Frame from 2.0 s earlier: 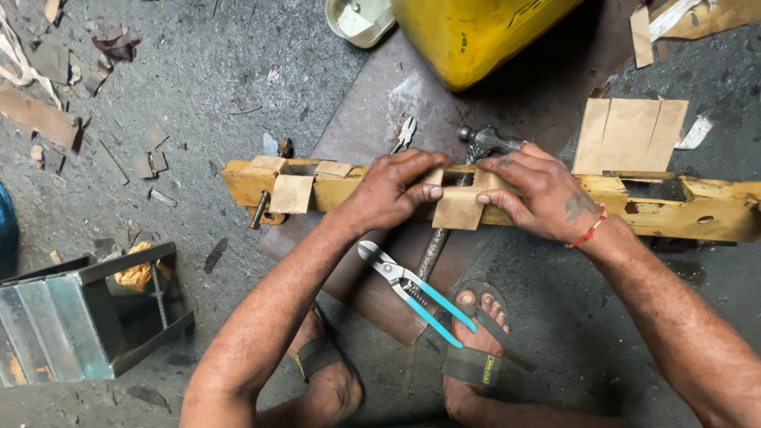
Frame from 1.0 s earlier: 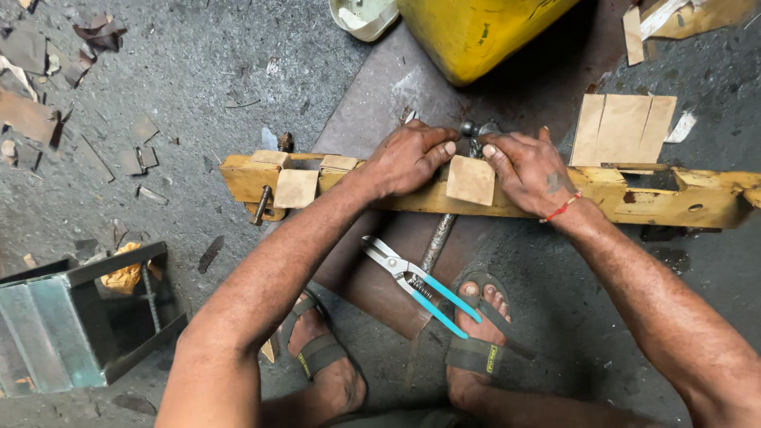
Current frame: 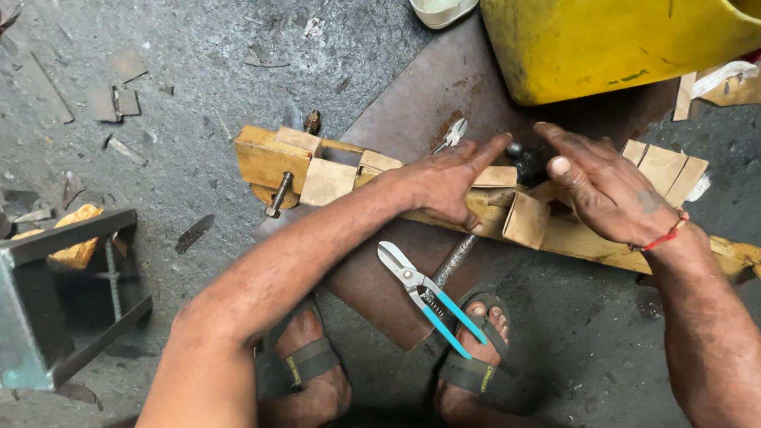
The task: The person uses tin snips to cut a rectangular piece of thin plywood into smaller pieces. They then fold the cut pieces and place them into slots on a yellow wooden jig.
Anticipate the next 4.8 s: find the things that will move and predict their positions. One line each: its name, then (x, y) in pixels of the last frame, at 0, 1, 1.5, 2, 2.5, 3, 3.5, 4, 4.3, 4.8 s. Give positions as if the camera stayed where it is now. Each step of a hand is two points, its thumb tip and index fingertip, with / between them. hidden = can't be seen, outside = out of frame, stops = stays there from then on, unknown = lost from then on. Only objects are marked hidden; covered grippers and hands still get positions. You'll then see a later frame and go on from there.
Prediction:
long yellow slotted jig: (499, 212) (470, 284) (476, 284) (491, 275) (490, 277) (502, 270) (504, 263) (503, 258) (472, 256) (394, 197)
folded tan sheet with flaps: (523, 208) (464, 304) (468, 298) (482, 315) (472, 286) (477, 278) (482, 276) (479, 265) (444, 261) (366, 195)
left hand: (482, 228)/(510, 137) (416, 287)/(425, 265) (413, 278)/(434, 223) (425, 272)/(443, 203) (429, 283)/(468, 215) (434, 275)/(480, 264) (447, 271)/(465, 249) (437, 261)/(466, 242) (381, 257)/(440, 238) (322, 192)/(366, 165)
right hand: (557, 169)/(545, 130) (484, 324)/(474, 284) (470, 299)/(479, 285) (417, 276)/(436, 182) (479, 294)/(478, 236) (499, 294)/(493, 251) (511, 291)/(502, 267) (529, 290)/(521, 231) (519, 297)/(525, 247) (451, 237)/(464, 183)

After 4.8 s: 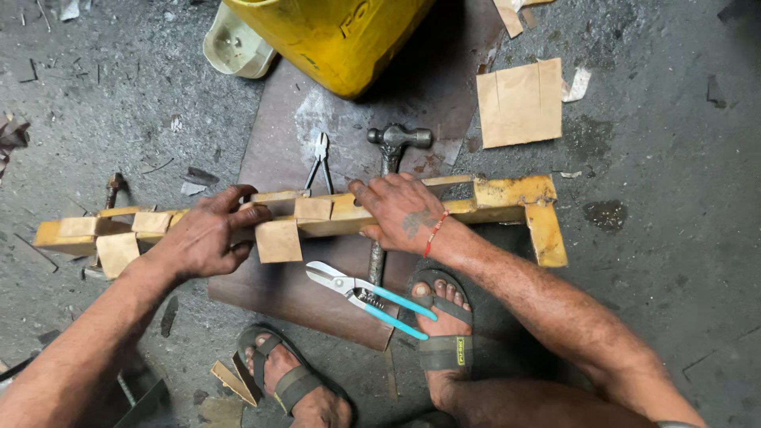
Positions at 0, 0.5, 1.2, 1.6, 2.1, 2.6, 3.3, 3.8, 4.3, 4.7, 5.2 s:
long yellow slotted jig: (321, 220) (318, 206) (303, 203) stops
folded tan sheet with flaps: (281, 231) (281, 211) (277, 205) stops
tan sheet with slits: (520, 103) (520, 103) (530, 84) (509, 154) (509, 182) (510, 211) (508, 205) (510, 203) (508, 190) (504, 219) (499, 236)
left hand: (243, 244)/(271, 207) (246, 226)/(271, 185) (414, 196)/(408, 162) (443, 193)/(448, 176) (433, 219)/(406, 208) (431, 204)/(411, 215) (433, 213)/(416, 215) (439, 222)/(458, 228) (441, 213)/(449, 212) (455, 233)/(463, 226) (455, 260)/(459, 245)
right hand: (366, 235)/(352, 184) (366, 216)/(348, 161) (532, 94)/(574, 66) (537, 165)/(559, 137) (492, 233)/(491, 225) (464, 247)/(461, 240) (468, 242)/(462, 235) (478, 243)/(469, 237) (481, 229)/(471, 212) (521, 197)/(532, 153) (520, 210)/(521, 178)

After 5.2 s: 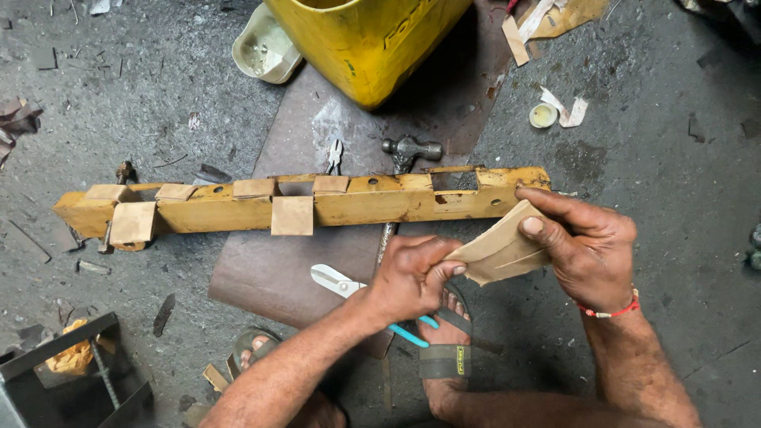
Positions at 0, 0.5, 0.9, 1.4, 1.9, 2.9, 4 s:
tan sheet with slits: (504, 246) (502, 237) (492, 215) (458, 235) (458, 249) (460, 255) (441, 267)
left hand: (461, 267)/(465, 253) (460, 258)/(440, 258) (442, 220)/(445, 218) (436, 220)/(435, 207) (435, 229)/(416, 228) (425, 222)/(440, 212) (425, 223)/(439, 230)
right hand: (525, 222)/(526, 193) (541, 198)/(530, 188) (545, 185)/(526, 178) (498, 263)/(532, 191) (477, 255)/(489, 210) (467, 247)/(475, 222) (478, 260)/(454, 241)

